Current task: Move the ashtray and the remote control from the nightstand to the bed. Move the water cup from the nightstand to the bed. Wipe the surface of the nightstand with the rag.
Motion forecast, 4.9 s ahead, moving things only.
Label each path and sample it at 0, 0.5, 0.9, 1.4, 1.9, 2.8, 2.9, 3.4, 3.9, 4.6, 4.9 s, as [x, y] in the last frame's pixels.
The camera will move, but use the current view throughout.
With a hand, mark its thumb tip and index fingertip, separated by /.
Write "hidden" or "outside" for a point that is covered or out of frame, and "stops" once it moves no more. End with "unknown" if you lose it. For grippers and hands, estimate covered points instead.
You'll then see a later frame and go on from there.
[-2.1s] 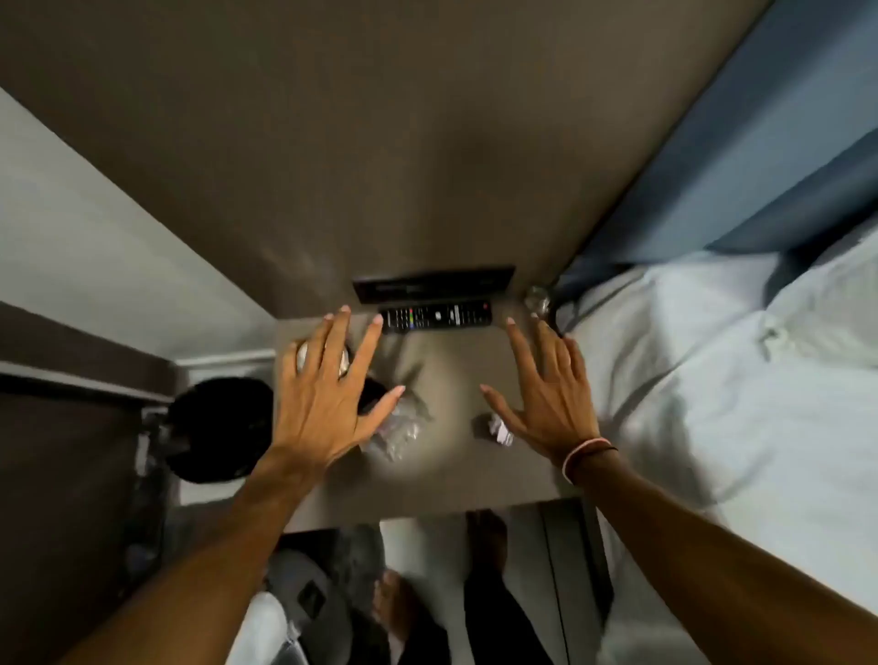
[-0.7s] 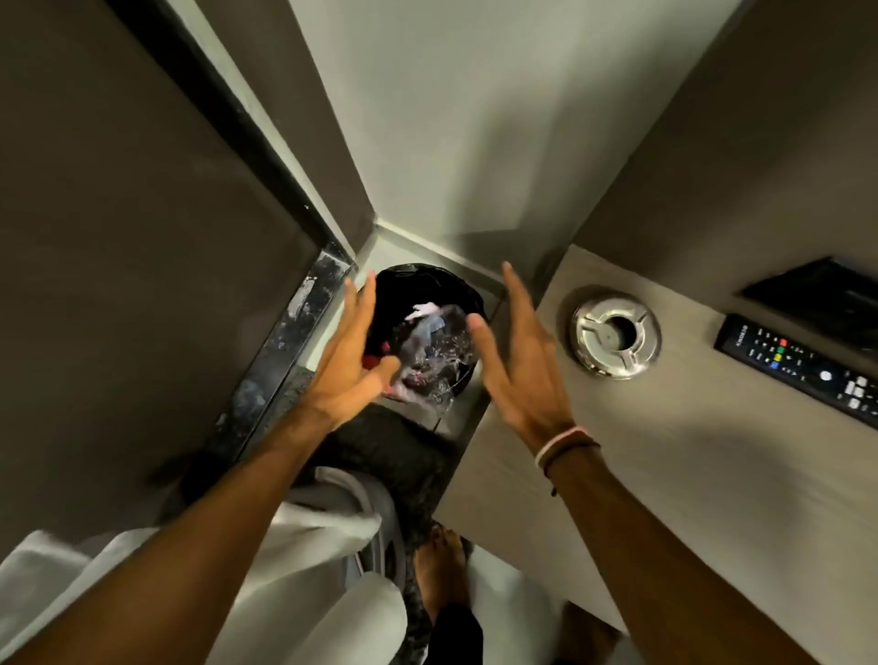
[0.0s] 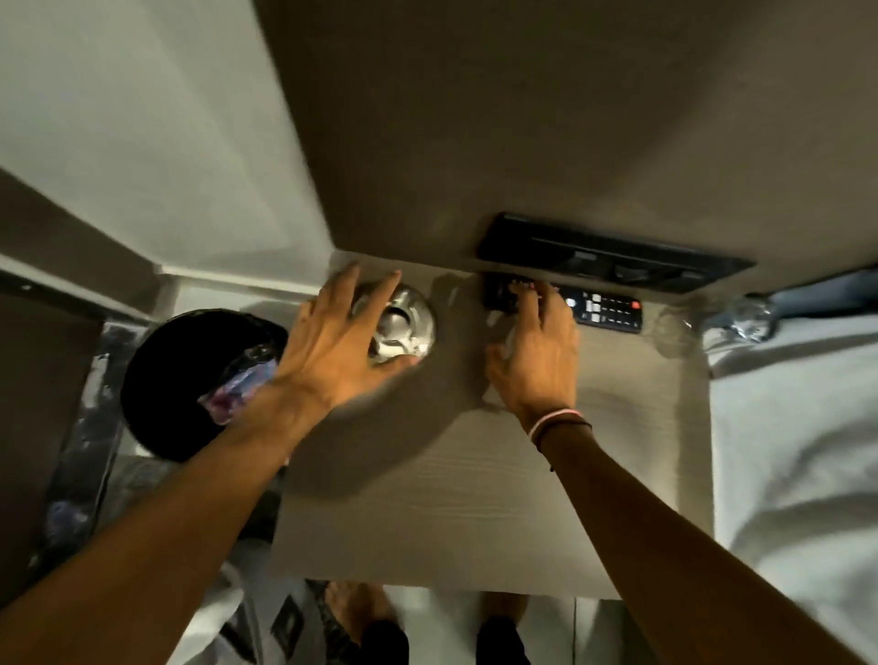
round metal ashtray: [395, 325] [405, 393] [821, 392] outside outside outside outside outside hidden hidden hidden
black remote control: [565, 303] [549, 378] [751, 489] outside outside outside outside outside hidden hidden hidden
clear drinking glass: [713, 326] [713, 326] [713, 326] [713, 326] [713, 326] outside outside outside hidden hidden hidden
left hand: [412, 359]/[391, 271] [438, 444]/[436, 355] outside/[830, 328] outside outside outside outside outside outside outside unknown
right hand: [493, 348]/[522, 290] [547, 404]/[566, 363] [737, 524]/[759, 492] outside outside outside outside outside outside/[545, 622] outside outside

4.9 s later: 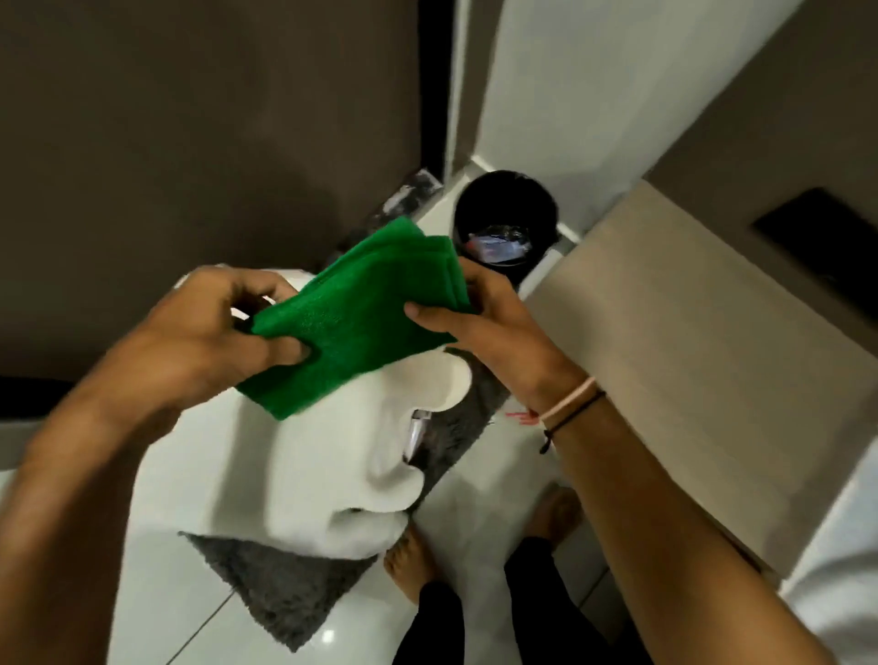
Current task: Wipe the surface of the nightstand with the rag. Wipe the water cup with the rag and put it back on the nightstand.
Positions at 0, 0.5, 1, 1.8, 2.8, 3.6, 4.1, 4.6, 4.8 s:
green rag: [357, 318] [779, 450] [760, 465] [768, 345] [760, 464] [604, 275] stops
left hand: [309, 360]/[309, 331] [749, 418]/[759, 373] [735, 465]/[728, 442] [619, 240]/[630, 201] [701, 301]/[717, 257] [695, 239]/[700, 191] outside outside outside
right hand: [415, 316]/[421, 288] [806, 494]/[841, 494] [778, 471]/[832, 511] [752, 314]/[819, 318] [734, 434]/[797, 416] [724, 266]/[767, 249] outside outside outside

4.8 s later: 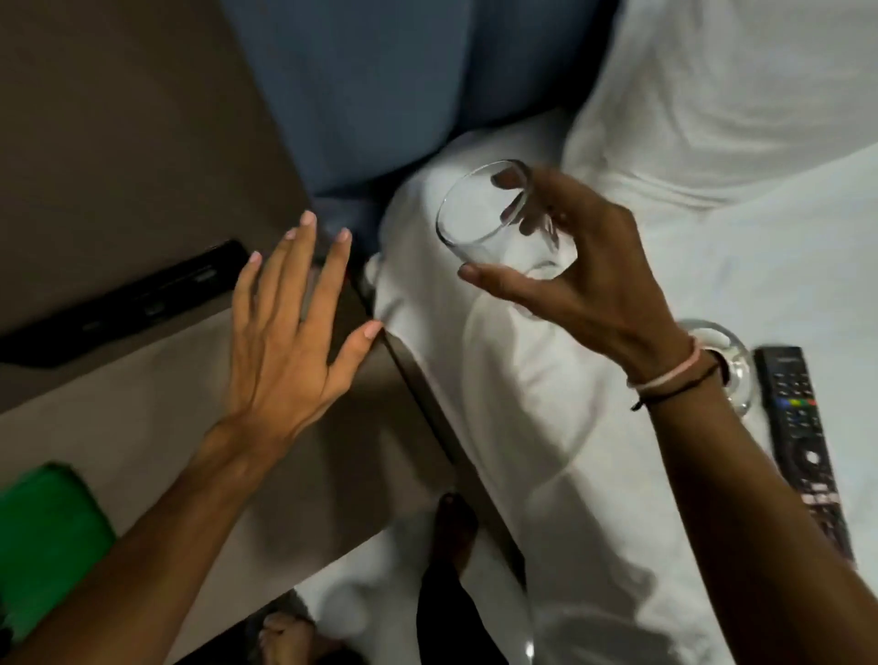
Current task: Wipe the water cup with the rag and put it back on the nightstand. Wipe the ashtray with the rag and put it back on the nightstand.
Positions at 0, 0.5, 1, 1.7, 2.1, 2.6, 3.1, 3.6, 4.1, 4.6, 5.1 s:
round metal ashtray: [713, 366] [713, 366] [713, 366] [713, 366] [713, 366] [713, 366] [713, 366] [713, 366] [713, 366] [713, 366] [686, 353]
clear drinking glass: [499, 219] [140, 467] [103, 514] [156, 434] [130, 462] [93, 500] [202, 392] [282, 313] [297, 293] [292, 294] [286, 296]
green rag: [49, 542] [68, 552] [100, 538] [160, 470] [146, 430] [95, 427] [135, 448] [140, 450] [183, 436] [237, 289] [551, 275]
left hand: [370, 313]/[337, 234] [48, 581]/outside [53, 608]/[53, 551] [61, 582]/[69, 529] [57, 551]/[31, 462] outside [19, 558]/[71, 472] [58, 549]/[77, 455] [122, 517]/[146, 423] [195, 382]/[212, 269] [542, 323]/[607, 279]
right hand: [469, 261]/[508, 183] [135, 416]/[109, 436] [65, 497]/[95, 489] [109, 455]/[147, 440] [153, 424]/[71, 442] [56, 453]/[48, 447] [153, 467]/[97, 473] [281, 294]/[245, 311] [303, 281]/[263, 297] [348, 277]/[340, 290] [639, 334]/[690, 314]

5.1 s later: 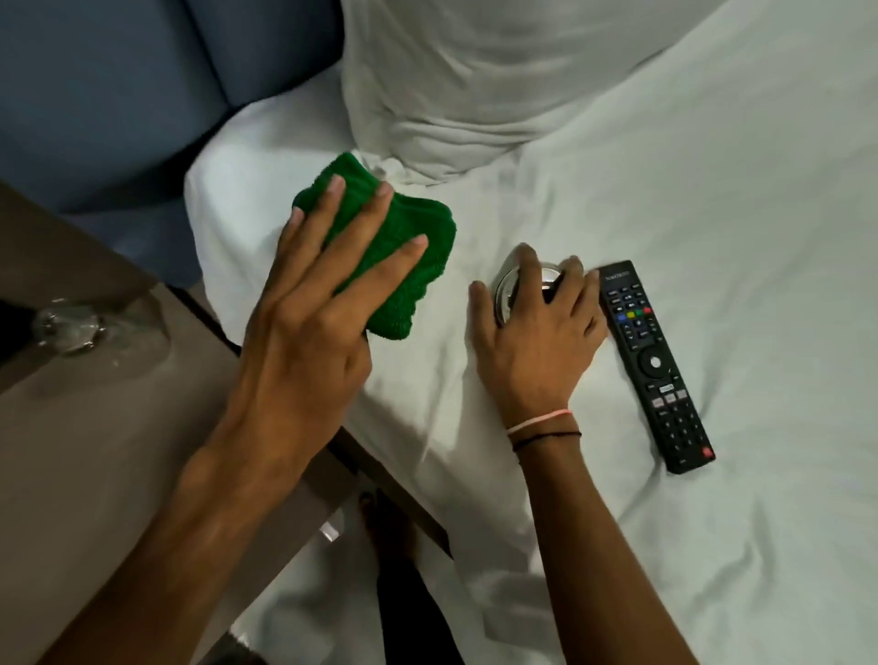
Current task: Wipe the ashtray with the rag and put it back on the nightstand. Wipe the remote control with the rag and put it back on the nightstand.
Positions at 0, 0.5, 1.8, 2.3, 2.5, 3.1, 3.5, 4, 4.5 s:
round metal ashtray: [535, 293] [46, 440] outside outside outside outside outside outside outside
green rag: [376, 244] outside outside outside outside outside outside outside [501, 255]
left hand: [340, 298]/[402, 235] outside outside outside outside outside outside outside [436, 299]/[517, 257]
right hand: [483, 286]/[530, 253] [159, 320]/[106, 324] outside outside outside outside outside outside [601, 306]/[642, 270]

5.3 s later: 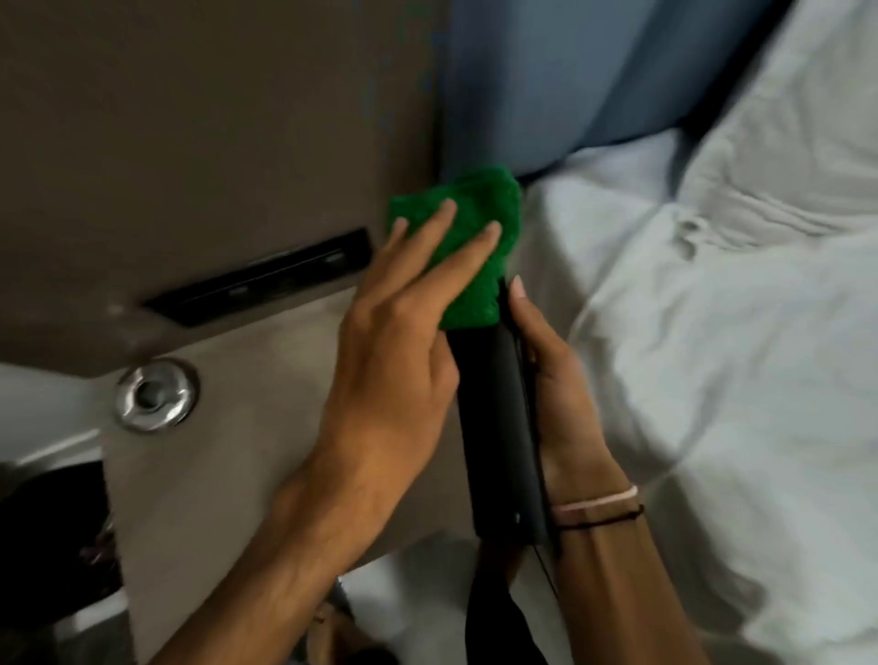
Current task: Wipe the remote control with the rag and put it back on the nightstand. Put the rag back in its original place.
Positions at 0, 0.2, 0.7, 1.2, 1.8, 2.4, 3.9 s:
black remote control: [497, 398] [381, 361] [294, 436] [290, 406] [318, 337] [322, 355] outside
green rag: [457, 247] [299, 365] [48, 488] [171, 467] [117, 484] [135, 471] outside
left hand: [409, 333]/[472, 225] [260, 451]/[319, 349] [9, 597]/[40, 481] [160, 526]/[198, 434] [85, 552]/[131, 462] [111, 543]/[145, 445] outside
right hand: [494, 288]/[433, 279] [350, 279]/[279, 304] [213, 402]/[224, 412] [240, 383]/[237, 383] [307, 345]/[298, 334] [304, 356]/[329, 358] outside

